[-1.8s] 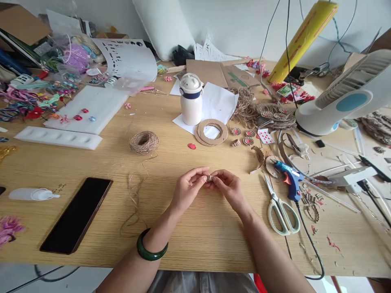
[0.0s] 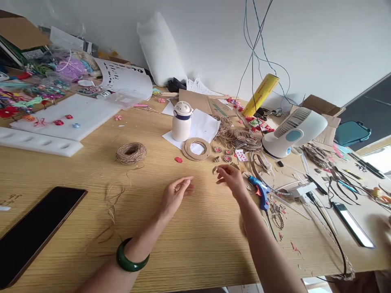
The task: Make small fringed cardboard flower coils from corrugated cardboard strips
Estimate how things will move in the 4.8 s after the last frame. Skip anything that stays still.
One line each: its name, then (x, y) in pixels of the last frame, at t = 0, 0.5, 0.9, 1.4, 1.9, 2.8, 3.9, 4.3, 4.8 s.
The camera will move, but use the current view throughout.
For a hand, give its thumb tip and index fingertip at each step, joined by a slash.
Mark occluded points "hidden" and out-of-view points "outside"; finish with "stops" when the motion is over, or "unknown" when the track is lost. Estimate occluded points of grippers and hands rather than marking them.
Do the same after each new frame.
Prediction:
small rolled cardboard coil: (216, 169) (229, 158) (226, 159) (223, 161) (219, 162) stops
corrugated cardboard strip: (236, 175) (236, 175) (236, 175) (236, 175) (236, 175) (238, 173) (219, 191) (218, 198) (221, 207)
left hand: (191, 179)/(193, 179) (186, 175)/(193, 178) (187, 176)/(194, 176) (188, 177)/(188, 169) (222, 167)/(219, 147) (222, 159)/(226, 156) (211, 173)/(213, 176) (200, 178)/(205, 179) (190, 177)/(192, 178)
right hand: (215, 169)/(216, 170) (233, 150)/(229, 155) (229, 151)/(224, 156) (227, 147)/(225, 155) (229, 146)/(226, 157) (239, 168)/(239, 162) (216, 179)/(215, 187) (210, 184)/(205, 183) (214, 178)/(206, 177)

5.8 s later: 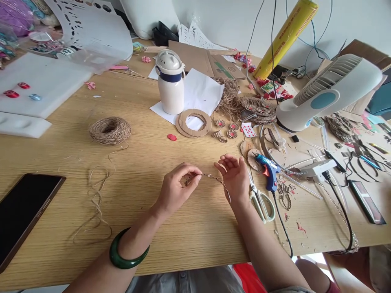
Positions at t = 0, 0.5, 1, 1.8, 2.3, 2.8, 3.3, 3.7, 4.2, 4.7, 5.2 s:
corrugated cardboard strip: (216, 179) (183, 162) (191, 164) (193, 166) (192, 167) (193, 167) (199, 168) (202, 175) (203, 175) (197, 171) (197, 171)
left hand: (200, 175)/(202, 176) (180, 160)/(178, 158) (183, 162)/(182, 160) (185, 164)/(184, 162) (184, 164)/(185, 162) (185, 164)/(185, 162) (190, 166)/(189, 162) (194, 168)/(195, 162) (194, 165)/(195, 161) (196, 170)/(200, 168) (192, 168)/(194, 166)
right hand: (241, 155)/(228, 157) (237, 170)/(232, 170) (283, 181)/(279, 176) (274, 199)/(273, 183) (280, 199)/(273, 186) (278, 200)/(270, 188) (278, 182)/(272, 172) (195, 166)/(194, 166) (199, 168)/(197, 169) (200, 169)/(199, 171) (202, 169)/(200, 174)

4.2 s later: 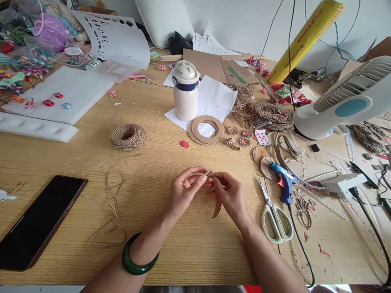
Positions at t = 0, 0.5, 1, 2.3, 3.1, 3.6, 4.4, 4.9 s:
corrugated cardboard strip: (214, 186) (209, 181) (209, 180) (191, 175) (190, 174) (187, 172) (185, 168) (189, 180)
left hand: (206, 176)/(207, 171) (208, 182)/(212, 179) (205, 179)/(207, 177) (208, 181)/(205, 181) (208, 180)/(205, 181) (208, 181)/(206, 180) (205, 182)/(205, 183) (205, 184)/(206, 187)
right hand: (211, 179)/(209, 179) (213, 181)/(212, 183) (215, 180)/(212, 185) (208, 180)/(207, 183) (207, 181)/(206, 181) (208, 181)/(207, 181) (206, 183)/(203, 184) (207, 183)/(204, 186)

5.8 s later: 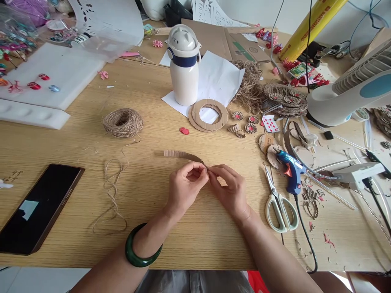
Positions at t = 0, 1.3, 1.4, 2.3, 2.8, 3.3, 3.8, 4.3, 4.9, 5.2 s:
corrugated cardboard strip: (188, 156) (186, 160) (187, 160) (190, 161) (192, 164) (207, 168) (206, 165) (203, 157) (195, 161) (190, 164)
left hand: (207, 170)/(206, 173) (207, 174)/(207, 176) (208, 175)/(207, 176) (212, 169)/(210, 174) (214, 170)/(211, 176) (211, 169)/(210, 173) (204, 165)/(206, 165) (212, 173)/(213, 163) (206, 170)/(214, 166) (207, 170)/(213, 170)
right hand: (210, 172)/(203, 172) (209, 171)/(209, 176) (209, 172)/(209, 175) (211, 168)/(212, 173) (212, 167)/(214, 173) (212, 170)/(211, 173) (212, 167)/(213, 172) (212, 171)/(209, 172) (212, 172)/(205, 172) (211, 172)/(206, 174)

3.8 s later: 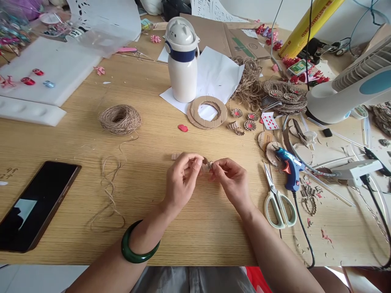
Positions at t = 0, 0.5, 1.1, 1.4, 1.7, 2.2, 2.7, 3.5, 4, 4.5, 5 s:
corrugated cardboard strip: (205, 162) (202, 153) (194, 158) (189, 160) (193, 160) (205, 168) (209, 165) (207, 168) (208, 167) (207, 166) (203, 160)
left hand: (202, 162)/(205, 162) (211, 170)/(212, 160) (205, 167)/(213, 163) (205, 166)/(211, 166) (206, 167)/(211, 167) (202, 167)/(206, 170) (206, 167)/(210, 164) (203, 166)/(205, 167) (209, 165)/(207, 171) (208, 164)/(209, 172) (206, 162)/(207, 170)
right hand: (211, 164)/(212, 169) (211, 168)/(208, 168) (211, 169)/(204, 169) (210, 169)/(204, 171) (210, 168)/(207, 170) (207, 170)/(205, 173) (213, 167)/(210, 169) (209, 167)/(207, 170) (211, 166)/(209, 168) stops

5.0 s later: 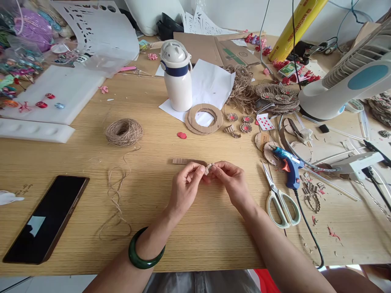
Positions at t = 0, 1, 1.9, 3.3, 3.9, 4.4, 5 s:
corrugated cardboard strip: (202, 164) (209, 170) (208, 167) (208, 165) (208, 164) (211, 170) (211, 168)
white-handled scissors: (278, 198) (278, 198) (278, 198) (275, 199) (238, 209) (235, 204) (258, 180)
left hand: (204, 166)/(206, 173) (209, 169)/(210, 180) (204, 167)/(206, 167) (207, 168)/(208, 165) (207, 167)/(210, 166) (210, 171)/(214, 172) (208, 170)/(212, 169)
right hand: (210, 167)/(210, 170) (213, 168)/(212, 176) (212, 167)/(211, 169) (274, 202)/(276, 189) (250, 213)/(226, 200) (246, 205)/(225, 199) (253, 184)/(257, 172)

